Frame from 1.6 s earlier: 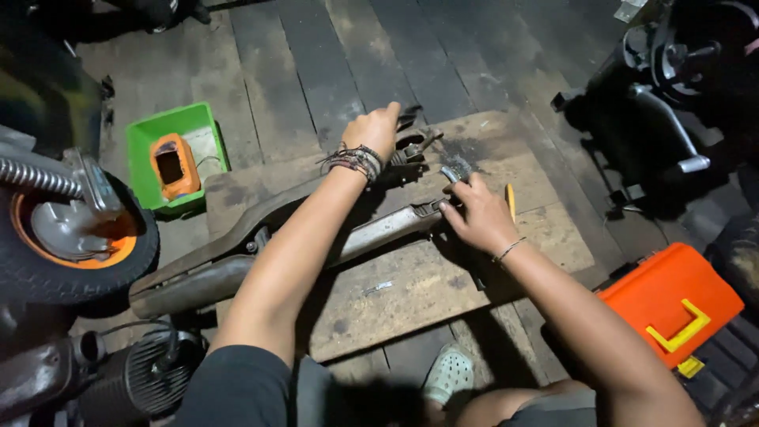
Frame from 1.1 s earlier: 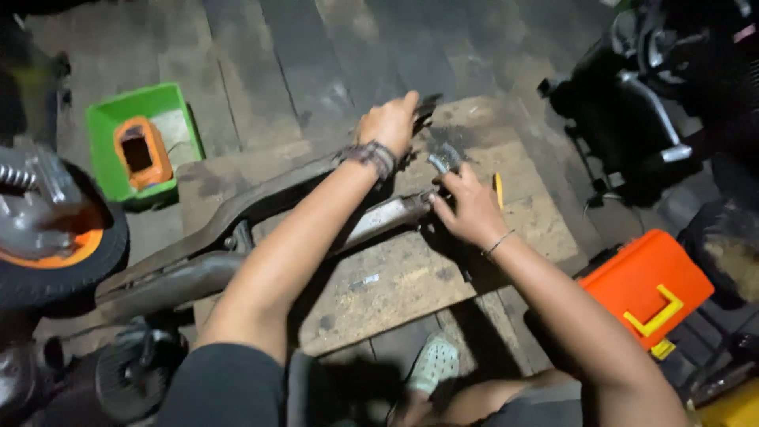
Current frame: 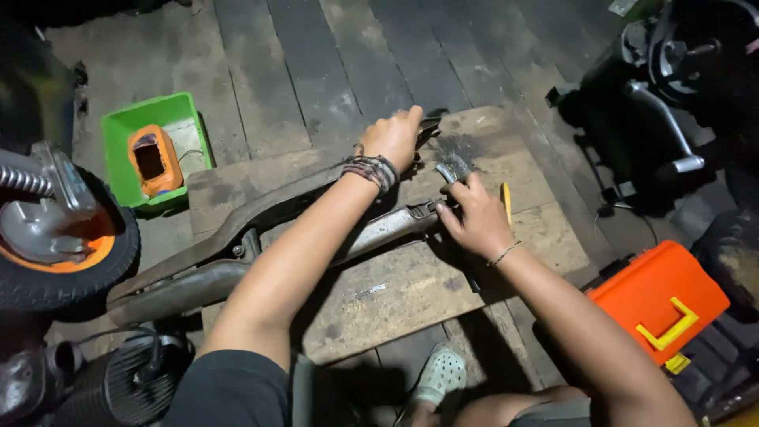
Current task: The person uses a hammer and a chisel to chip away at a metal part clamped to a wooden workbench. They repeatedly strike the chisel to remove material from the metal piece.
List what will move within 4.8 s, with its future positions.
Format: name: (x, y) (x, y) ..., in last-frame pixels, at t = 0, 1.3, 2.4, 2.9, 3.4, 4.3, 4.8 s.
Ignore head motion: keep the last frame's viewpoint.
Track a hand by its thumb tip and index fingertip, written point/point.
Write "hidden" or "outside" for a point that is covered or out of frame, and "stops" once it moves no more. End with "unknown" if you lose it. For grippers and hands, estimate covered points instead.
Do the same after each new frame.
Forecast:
dark flat-bladed scraper (chisel): (431, 119) (433, 146) (430, 136) (422, 147) (420, 137) (424, 142) (429, 143)
left hand: (405, 126)/(412, 122) (393, 191)/(383, 153) (398, 217)/(378, 161) stops
right hand: (443, 210)/(445, 195) (450, 208)/(449, 165) (453, 182)/(436, 148) (447, 194)/(431, 161) (439, 178)/(424, 149) (448, 183)/(433, 156) (453, 186)/(437, 152)

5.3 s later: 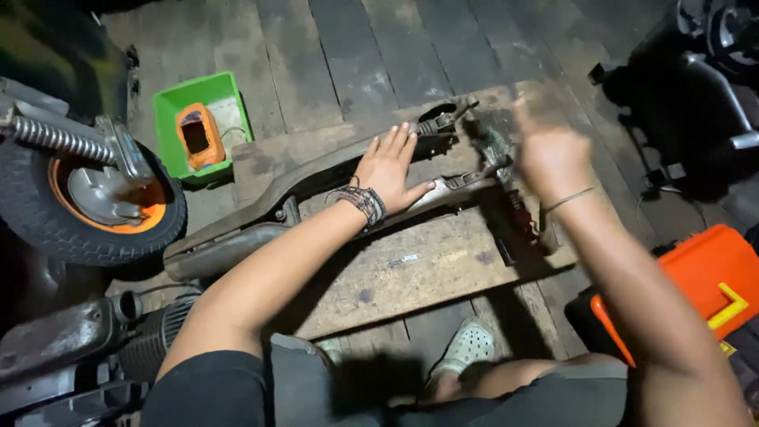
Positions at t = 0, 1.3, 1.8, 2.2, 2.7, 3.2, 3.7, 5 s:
dark flat-bladed scraper (chisel): (517, 104) (482, 84) (482, 83) (498, 77) (550, 103) (477, 171) (464, 114) (460, 159)
left hand: (432, 187)/(413, 134) (429, 183)/(410, 131) (430, 183)/(411, 132) (433, 183)/(414, 130) (431, 182)/(412, 130) (430, 183)/(414, 131) (427, 182)/(415, 135) (426, 186)/(412, 156)
right hand: (533, 141)/(519, 102) (508, 62)/(527, 52) (517, 66)/(525, 46) (528, 62)/(555, 51) (564, 134)/(565, 148) (512, 198)/(493, 175) (483, 157)/(470, 124) (478, 188)/(475, 170)

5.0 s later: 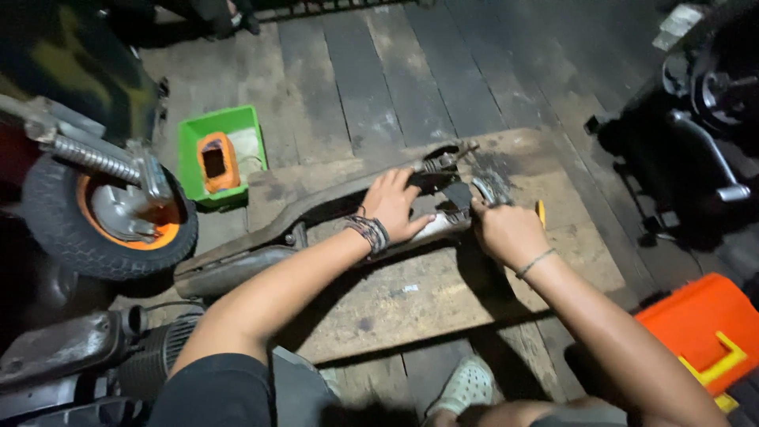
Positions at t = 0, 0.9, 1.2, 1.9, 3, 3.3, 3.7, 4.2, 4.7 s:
dark flat-bladed scraper (chisel): (463, 197) (464, 198) (467, 197) (479, 204) (528, 194) (488, 204) (482, 206) (481, 215) (478, 201)
right hand: (478, 225)/(477, 208) (488, 223)/(481, 212) (486, 222)/(488, 224) (524, 232)/(502, 206) (578, 229)/(554, 196) (528, 234)/(507, 214) (515, 233)/(510, 235) (507, 257)/(489, 226) (506, 243)/(489, 211)

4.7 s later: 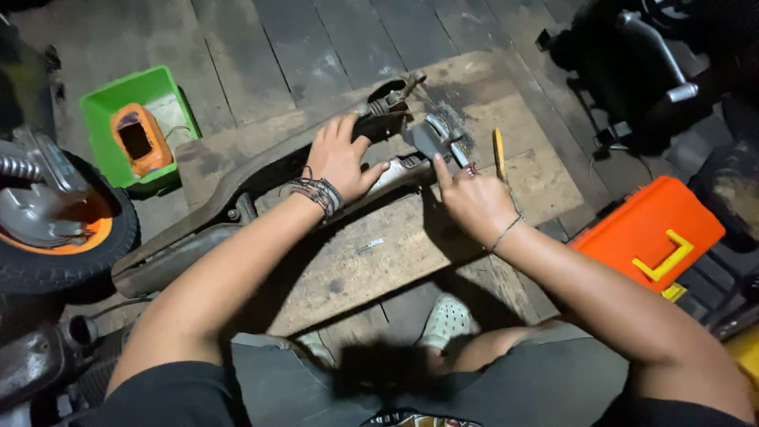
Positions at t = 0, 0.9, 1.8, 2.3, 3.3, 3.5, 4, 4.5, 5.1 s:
dark flat-bladed scraper (chisel): (428, 145) (434, 158) (409, 165) (419, 158) (416, 111) (403, 87) (398, 96) (400, 92) (407, 92)
right hand: (462, 185)/(440, 154) (464, 212)/(448, 170) (441, 213)/(420, 172) (448, 204)/(429, 165) (439, 174)/(430, 123) (416, 129)/(417, 92) (413, 134)/(412, 102) (415, 130)/(414, 100) (428, 124)/(432, 102)

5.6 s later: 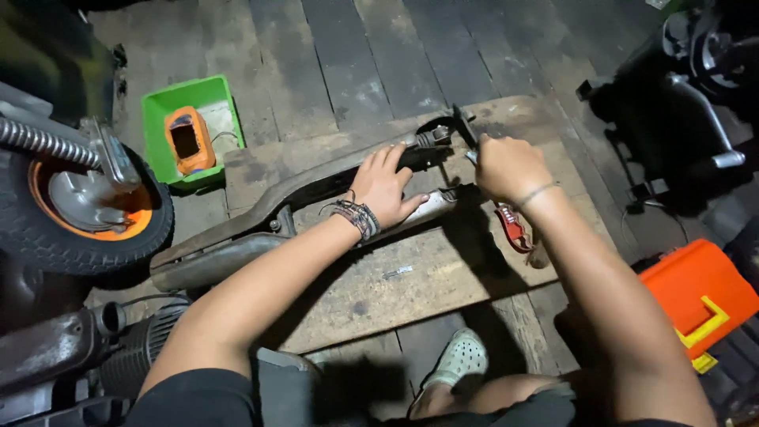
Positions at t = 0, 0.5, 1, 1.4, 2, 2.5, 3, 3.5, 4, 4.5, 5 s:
dark flat-bladed scraper (chisel): (467, 130) (446, 147) (438, 144) (466, 131) (457, 130) (456, 137) (458, 133) (470, 128) (462, 128) (468, 132) (463, 138)
left hand: (425, 198)/(405, 177) (424, 198)/(405, 176) (426, 197)/(405, 177) (427, 197)/(405, 178) (425, 196)/(404, 177) (426, 197)/(406, 178) (426, 198)/(404, 178) (424, 197)/(405, 175) (422, 195)/(405, 175) (426, 193)/(404, 176) (428, 198)/(420, 150)
right hand: (485, 163)/(493, 140) (460, 181)/(466, 158) (456, 173)/(457, 161) (486, 155)/(495, 150) (479, 158)/(487, 150) (473, 166)/(483, 161) (478, 162)/(477, 153) (488, 158)/(501, 154) (504, 144)/(499, 136) (506, 131)/(494, 125) (486, 132)/(478, 127)

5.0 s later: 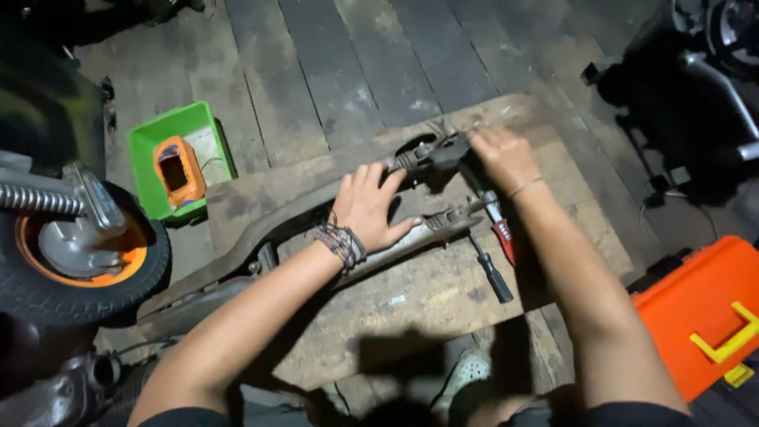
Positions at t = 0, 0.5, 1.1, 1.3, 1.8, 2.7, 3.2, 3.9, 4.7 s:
dark flat-bladed scraper (chisel): (453, 151) (453, 151) (465, 148) (448, 160) (449, 163) (434, 148) (448, 150) (444, 156) (469, 144)
left hand: (415, 225)/(403, 174) (414, 222)/(399, 185) (417, 220)/(396, 193) (418, 221)/(397, 193) (409, 222)/(390, 192) (413, 221)/(391, 193) (414, 221)/(394, 200) (418, 223)/(394, 196) (419, 229)/(403, 194)
right hand: (477, 143)/(469, 137) (477, 149)/(467, 137) (497, 146)/(481, 135) (483, 153)/(465, 143) (472, 156)/(463, 148) (462, 139)/(455, 128) (482, 146)/(482, 154) (471, 145)/(470, 151) (500, 160)/(489, 141)

